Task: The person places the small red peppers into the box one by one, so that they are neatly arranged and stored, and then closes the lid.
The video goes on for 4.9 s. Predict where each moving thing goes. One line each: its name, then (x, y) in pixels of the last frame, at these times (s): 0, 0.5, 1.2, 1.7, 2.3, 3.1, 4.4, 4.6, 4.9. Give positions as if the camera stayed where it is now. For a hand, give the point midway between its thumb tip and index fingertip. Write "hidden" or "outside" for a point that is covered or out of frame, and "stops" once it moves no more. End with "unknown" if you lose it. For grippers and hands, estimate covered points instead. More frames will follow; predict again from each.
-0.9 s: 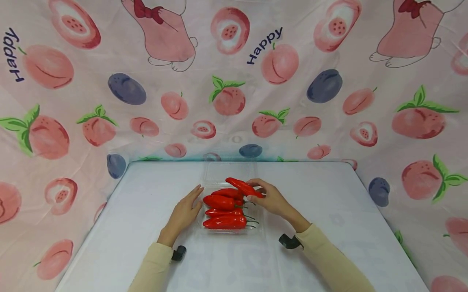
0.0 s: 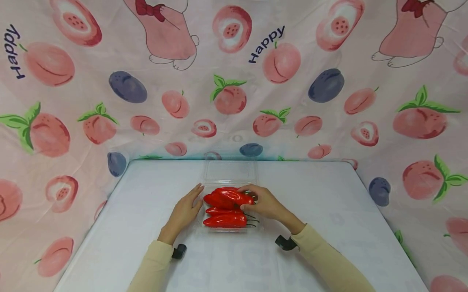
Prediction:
small red pepper: (235, 197) (231, 202) (229, 206) (228, 207) stops
right hand: (240, 200) (236, 204) (236, 206) (238, 205) (238, 207) (244, 199) (258, 179) (259, 177) (261, 174)

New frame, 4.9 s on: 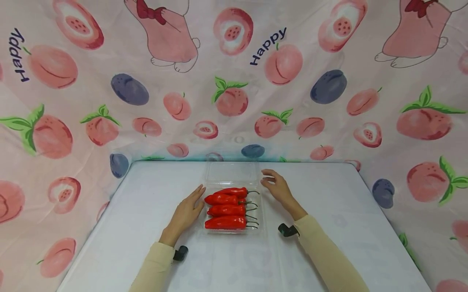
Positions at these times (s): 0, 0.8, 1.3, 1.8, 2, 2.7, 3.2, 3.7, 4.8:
right hand: (263, 176) (262, 173) (259, 174) (260, 172) (261, 172) (260, 167) (260, 166) (261, 168) (261, 171)

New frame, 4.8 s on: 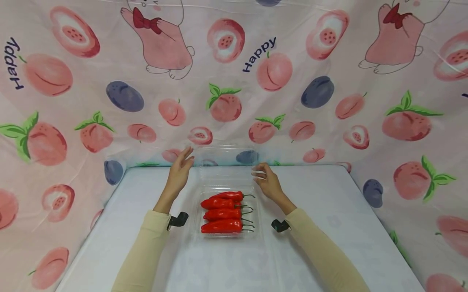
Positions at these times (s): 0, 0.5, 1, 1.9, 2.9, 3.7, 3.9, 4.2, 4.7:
small red pepper: (224, 214) (224, 214) (224, 214) (224, 214) (223, 209) (225, 203) stops
left hand: (193, 152) (193, 154) (191, 159) (192, 172) (195, 185) (198, 192) (199, 194) (199, 196) (199, 200)
right hand: (256, 174) (259, 164) (260, 162) (261, 173) (260, 184) (259, 192) (259, 193) (259, 196) (258, 201)

